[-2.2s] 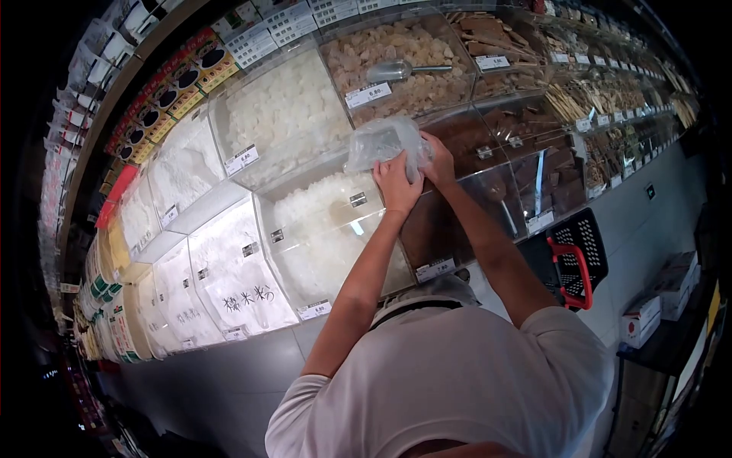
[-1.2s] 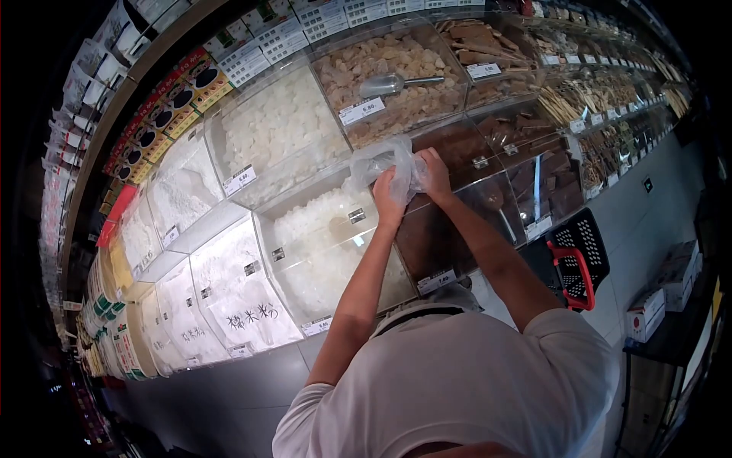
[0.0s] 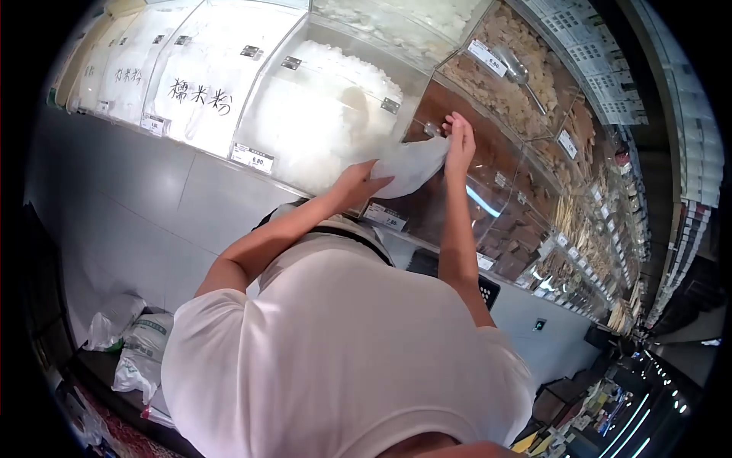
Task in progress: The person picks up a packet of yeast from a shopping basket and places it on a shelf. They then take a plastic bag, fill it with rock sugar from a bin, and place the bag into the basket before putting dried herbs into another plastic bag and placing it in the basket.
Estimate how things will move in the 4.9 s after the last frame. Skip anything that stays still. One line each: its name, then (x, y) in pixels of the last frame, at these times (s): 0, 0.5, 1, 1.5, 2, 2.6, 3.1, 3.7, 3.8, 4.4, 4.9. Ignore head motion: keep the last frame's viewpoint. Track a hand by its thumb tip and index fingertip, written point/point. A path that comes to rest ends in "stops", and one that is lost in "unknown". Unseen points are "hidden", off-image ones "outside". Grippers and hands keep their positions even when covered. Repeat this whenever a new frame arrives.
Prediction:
clear plastic bag: (409, 166) (372, 194) (392, 202) (406, 202) (393, 182) (401, 166) (220, 64) (96, 150) (93, 157) (192, 122) (222, 138)
clear hinged bin lid: (315, 132) (315, 132) (315, 132) (315, 132) (315, 132) (315, 132) (313, 140) (313, 139) (311, 136) (391, 50) (391, 46)
left hand: (390, 180)/(389, 164) (363, 177)/(372, 172) (359, 188)/(369, 183) (362, 202)/(378, 190) (340, 168)/(354, 151) (342, 141)/(346, 119) (206, 118)/(188, 104) (122, 191)/(108, 185) (122, 195)/(108, 187) (171, 168)/(160, 160) (199, 164)/(176, 156)
right hand: (455, 124)/(453, 114) (380, 195)/(384, 179) (441, 189)/(436, 179) (462, 192)/(463, 178) (447, 194)/(450, 176) (463, 194)/(464, 179) (337, 208)/(328, 188) (351, 214)/(335, 199) (366, 202)/(359, 190) (461, 20)/(473, 17) (455, 24)/(472, 19)

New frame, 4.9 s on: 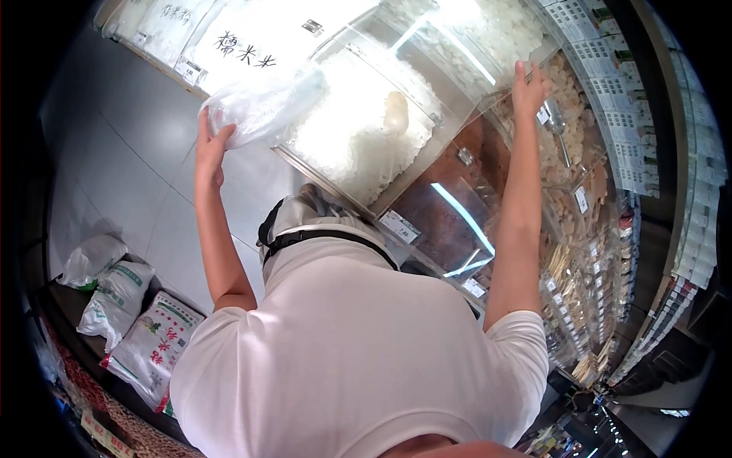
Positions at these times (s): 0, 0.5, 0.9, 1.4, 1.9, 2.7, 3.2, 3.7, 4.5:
clear plastic bag: (263, 105) (252, 102) (255, 103) (258, 109) (266, 111) (285, 119) (289, 111) (303, 97) (383, 94)
translucent plastic scoop: (396, 118) (396, 118) (400, 123) (400, 127) (387, 109) (376, 98) (377, 110) (385, 135) (392, 121)
left hand: (233, 125)/(208, 110) (215, 120)/(195, 104) (218, 121)/(200, 102) (221, 124)/(204, 106) (232, 124)/(215, 103) (250, 119)/(230, 90) (262, 118)/(233, 85) (277, 112)/(247, 75) (363, 118)/(366, 64)
right hand: (517, 64)/(533, 63) (372, 173)/(382, 143) (397, 165)/(408, 142) (414, 162)/(404, 157) (391, 144)/(384, 147) (391, 127)/(381, 133) (398, 148)/(391, 161) (411, 183)/(396, 184) (414, 171)/(395, 165)

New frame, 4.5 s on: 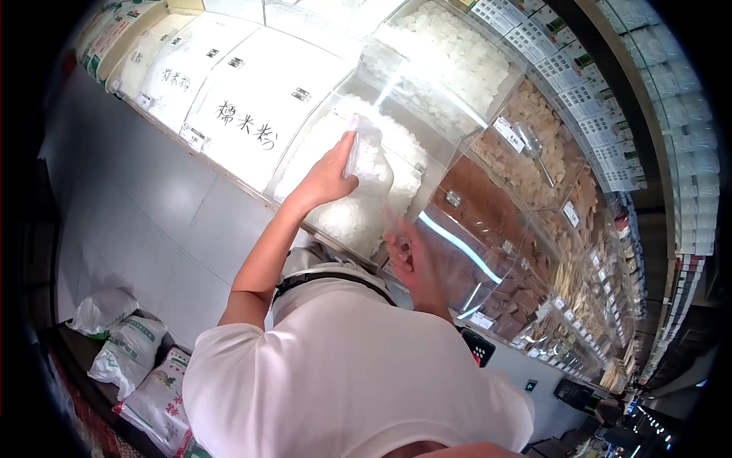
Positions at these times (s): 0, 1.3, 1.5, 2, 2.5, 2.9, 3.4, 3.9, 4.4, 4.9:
clear plastic bag: (368, 155) (300, 118) (265, 125) (252, 136) (252, 137) (252, 139) (226, 133) (182, 86) (265, 74) (379, 92)
clear hinged bin lid: (426, 103) (426, 103) (426, 103) (426, 103) (426, 103) (427, 98) (428, 92) (388, 161) (365, 188) (399, 204)
translucent plastic scoop: (376, 181) (420, 167) (387, 186) (373, 158) (376, 163) (376, 163) (376, 163) (376, 163) (376, 163) hidden
left hand: (353, 179)/(351, 129) (278, 131)/(251, 73) (249, 132)/(218, 76) (225, 146)/(194, 96) (230, 150)/(201, 98) (224, 153)/(196, 101) (197, 145)/(166, 101) (137, 84)/(120, 56) (229, 52)/(213, 10) (356, 77)/(343, 12)
right hand: (404, 220)/(387, 217) (449, 240)/(440, 216) (423, 236)/(416, 218) (374, 206)/(382, 184) (389, 207)/(395, 191) (479, 113)/(503, 99) (501, 102)/(503, 96) (438, 231)/(436, 215) (366, 265)/(354, 253) (371, 241)/(371, 219)

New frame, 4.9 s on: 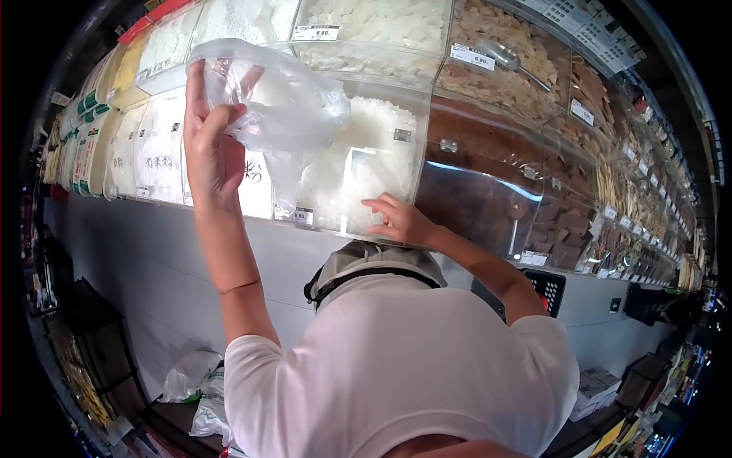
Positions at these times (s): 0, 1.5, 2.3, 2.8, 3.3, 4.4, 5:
clear plastic bag: (274, 103) (360, 123) (478, 167) (488, 235) (563, 257) (598, 342) (530, 303)
black shopping basket with red handle: (538, 293) (538, 293) (538, 293) (538, 293) (538, 293) (538, 293) (538, 310)
left hand: (235, 111)/(207, 62) (285, 91)/(291, 48) (357, 148)/(385, 69) (480, 191)/(488, 169) (530, 222)/(543, 214) (602, 324)/(608, 329) (541, 335)/(545, 328)
right hand: (377, 224)/(368, 203) (440, 166)/(423, 148) (574, 157)/(571, 144) (503, 223)/(531, 181) (596, 259)/(609, 254) (610, 348)/(616, 343) (531, 316)/(533, 314)

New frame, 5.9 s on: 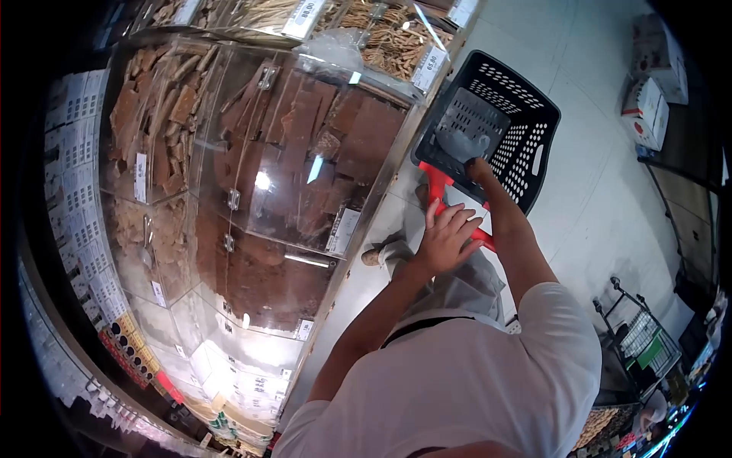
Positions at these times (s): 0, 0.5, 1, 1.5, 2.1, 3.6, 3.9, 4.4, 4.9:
clear plastic bag: (461, 142) (443, 159) (443, 159) hidden hidden hidden hidden hidden hidden
black shopping basket with red handle: (488, 132) (462, 171) (443, 232) (463, 235) (490, 199) (575, 42) (570, 34) stops
clear plastic bag: (334, 49) (334, 49) (334, 49) (334, 49) (334, 49) (334, 49) (334, 49) (332, 43) (305, 20)
left hand: (481, 242)/(479, 221) (478, 245)/(472, 228) (472, 240)/(474, 217) (489, 214)/(490, 189) (498, 193)/(501, 158) (533, 96)/(539, 65) (399, 43)/(372, 20) (344, 52)/(328, 48) (285, 31)/(285, 34)
right hand: (465, 168)/(466, 168) (426, 174)/(427, 177) (415, 221)/(419, 205) (430, 180)/(441, 174) (475, 157)/(482, 145) (544, 57)/(543, 57) (551, 46)/(551, 49) (553, 46)/(554, 52) (551, 44)/(550, 41)

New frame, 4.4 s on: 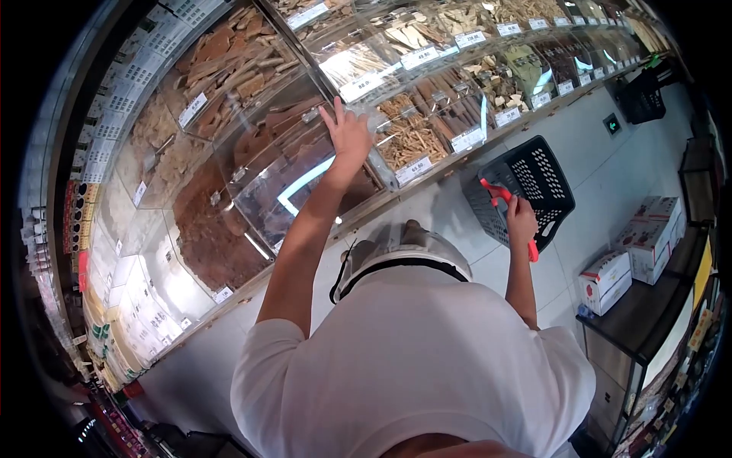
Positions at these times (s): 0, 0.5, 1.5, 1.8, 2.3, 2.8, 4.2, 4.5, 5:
black shopping basket with red handle: (520, 195) (521, 195) (534, 201) stops
clear plastic bag: (365, 118) (355, 101) (394, 172) (397, 163) (406, 164) (404, 178) (432, 161) (429, 195) (428, 201)
left hand: (368, 129)/(360, 120) (339, 101)/(338, 102) (334, 147)/(339, 144) (346, 142)/(350, 140) (338, 144)/(338, 143) (348, 156)/(349, 156) (363, 176)/(364, 173) (414, 205)/(412, 202) (409, 201)/(403, 183)
right hand: (515, 197)/(516, 202) (514, 195)/(517, 192) (443, 166)/(439, 160) (460, 167)/(449, 154) (465, 147)/(462, 137) (451, 171)/(455, 149) (498, 154)/(502, 140) (446, 188)/(435, 183) (439, 191)/(432, 182)

